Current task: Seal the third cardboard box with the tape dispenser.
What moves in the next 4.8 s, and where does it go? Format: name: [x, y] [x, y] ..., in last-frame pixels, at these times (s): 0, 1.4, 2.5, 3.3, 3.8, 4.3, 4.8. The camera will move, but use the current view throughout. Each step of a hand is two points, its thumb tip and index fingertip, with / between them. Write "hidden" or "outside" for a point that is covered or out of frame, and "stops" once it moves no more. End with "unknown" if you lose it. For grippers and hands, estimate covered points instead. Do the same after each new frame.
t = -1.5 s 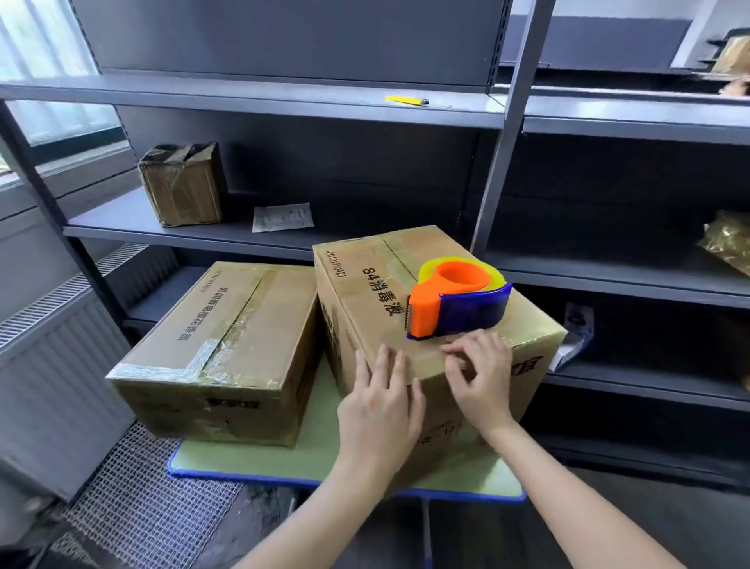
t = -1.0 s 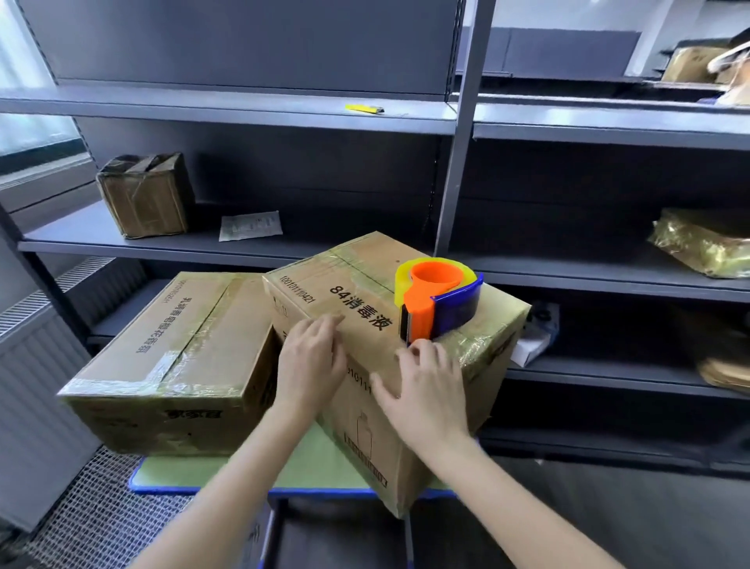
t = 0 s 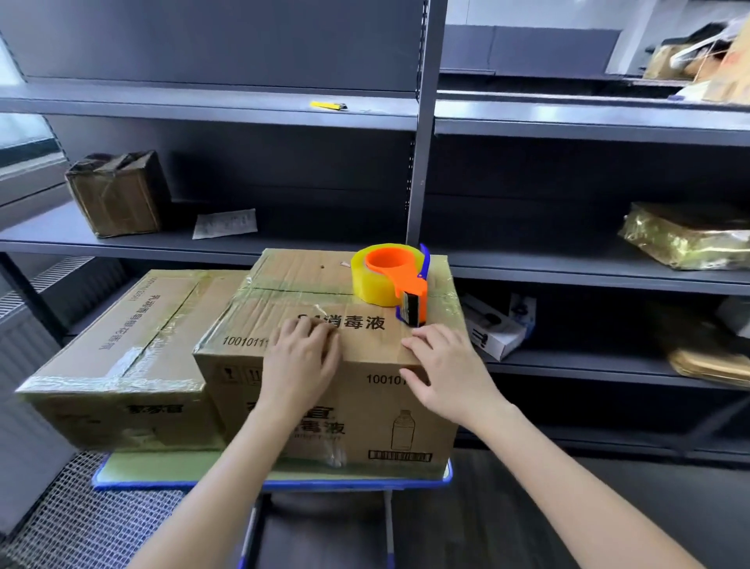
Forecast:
large cardboard box printed with 84: [337, 352] [362, 355] [340, 360] [360, 359] stops
orange and blue tape dispenser with yellow roll: [393, 279] [381, 261] [349, 254] [349, 246] [349, 244] [390, 246] [400, 271]
left hand: [337, 338]/[326, 337] [244, 356]/[273, 305] [352, 400]/[339, 355] [344, 281]/[334, 257] [370, 265]/[353, 252] [380, 253]/[380, 248] [364, 281]/[374, 270]
right hand: [401, 372]/[404, 344] [220, 379]/[275, 327] [405, 393]/[362, 361] [383, 325]/[388, 341] [378, 329]/[383, 339] [388, 280]/[408, 234] [399, 278]/[389, 219]

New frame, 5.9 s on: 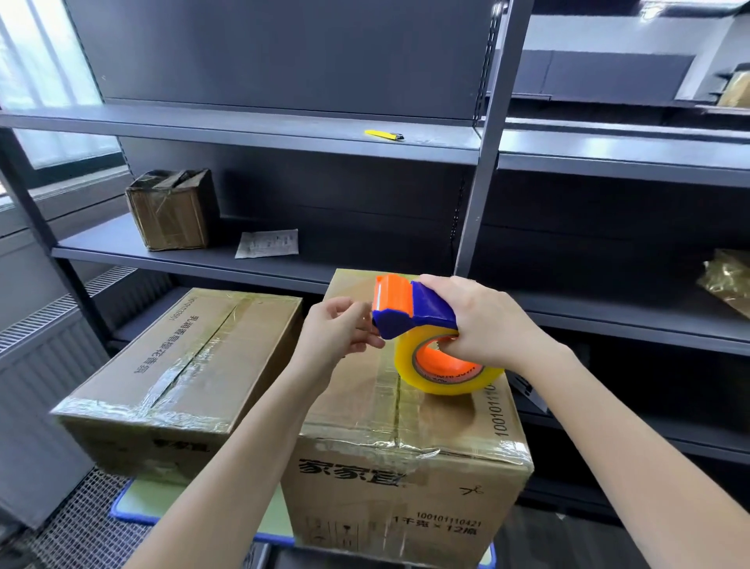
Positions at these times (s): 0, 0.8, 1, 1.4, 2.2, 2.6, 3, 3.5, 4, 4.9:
orange and blue tape dispenser with yellow roll: [436, 338] [434, 337] [432, 338] [430, 338] [398, 409] [429, 414] [447, 433] [417, 431] stops
left hand: [362, 307]/[374, 322] [366, 308]/[363, 318] [357, 321]/[358, 330] [358, 321]/[356, 329] [293, 352]/[290, 376] [235, 363]/[239, 376] [261, 395]/[264, 406] [254, 420]/[257, 429] [265, 425]/[255, 442] [256, 419]/[265, 413]
right hand: [428, 338]/[413, 267] [421, 335]/[408, 264] [417, 335]/[401, 266] [416, 336]/[399, 265] [399, 392]/[351, 304] [425, 400]/[370, 311] [436, 399]/[365, 339] [389, 383]/[326, 348] [392, 380]/[329, 346] [389, 387]/[326, 352]

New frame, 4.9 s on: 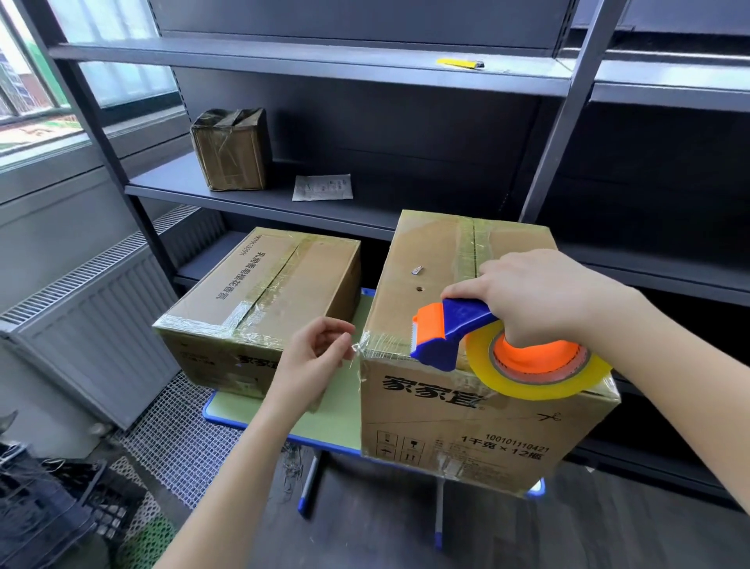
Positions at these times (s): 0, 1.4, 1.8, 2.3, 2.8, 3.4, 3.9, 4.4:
large cardboard box printed with 84: [475, 358] [475, 358] [463, 341] [472, 339] [481, 336] [451, 331] [444, 323] [444, 323]
orange and blue tape dispenser with yellow roll: [516, 348] [481, 325] [554, 326] [639, 353] [633, 356] [607, 350] [700, 375] [703, 383]
left hand: [348, 336]/[357, 331] [387, 338]/[383, 311] [378, 344]/[378, 309] [398, 352]/[396, 315] [478, 364]/[445, 316] [460, 352]/[444, 319] [473, 357]/[452, 317] [548, 388]/[517, 334]
right hand: [484, 311]/[421, 276] [459, 288]/[387, 260] [527, 299]/[445, 268] [619, 327]/[518, 296] [576, 339]/[529, 322] [579, 317]/[495, 283] [657, 349]/[576, 303] [660, 355]/[581, 313]

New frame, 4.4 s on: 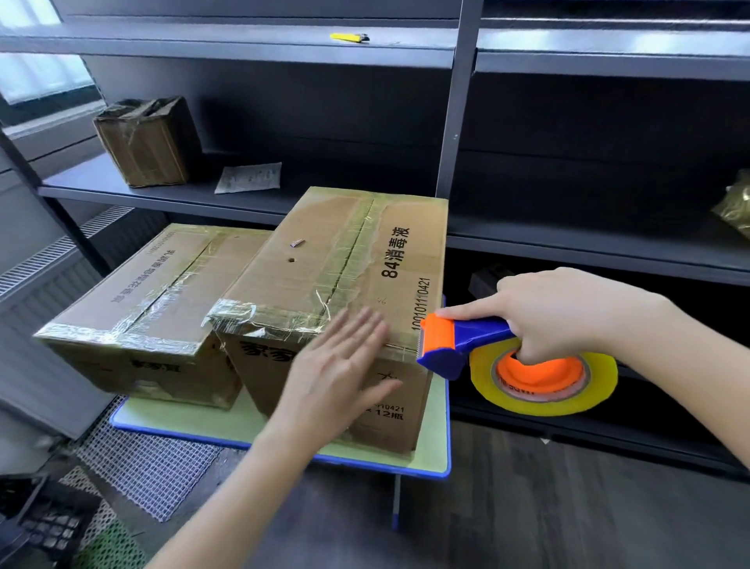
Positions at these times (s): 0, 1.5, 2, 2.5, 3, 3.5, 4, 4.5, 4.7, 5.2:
orange and blue tape dispenser with yellow roll: [524, 361] [526, 421] [514, 337] [404, 239] [372, 259] stops
left hand: [397, 375]/[376, 321] [402, 353]/[382, 336] [397, 344]/[385, 328] [409, 368]/[394, 330] [299, 340]/[304, 311] [208, 303]/[188, 305] [205, 314]/[193, 316] [196, 306]/[197, 315] [192, 307]/[186, 328] [200, 312]/[187, 328]
right hand: [498, 335]/[420, 296] [508, 390]/[436, 375] [501, 312]/[461, 249] [387, 256]/[378, 192] [371, 274]/[331, 242] [256, 297]/[245, 270] [238, 315]/[224, 283] [210, 305]/[193, 285] stops

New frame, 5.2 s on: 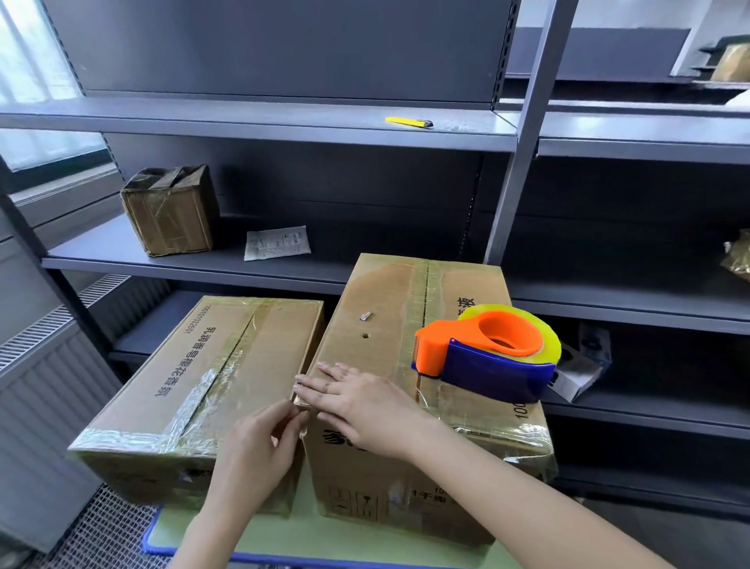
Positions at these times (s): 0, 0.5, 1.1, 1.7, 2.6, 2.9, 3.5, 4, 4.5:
left hand: [307, 417]/[296, 438] [331, 414]/[316, 393] [403, 429]/[397, 394] [481, 442]/[478, 417] [536, 456]/[534, 427] [539, 455]/[537, 425] [549, 456]/[530, 428] [497, 454]/[516, 421] [365, 426]/[375, 395]
right hand: [319, 407]/[294, 379] [347, 407]/[323, 369] [427, 427]/[407, 377] [485, 436]/[461, 396] [565, 452]/[517, 413] [537, 452]/[506, 415] [533, 440]/[534, 434] [536, 451]/[521, 425] [470, 467]/[436, 415]

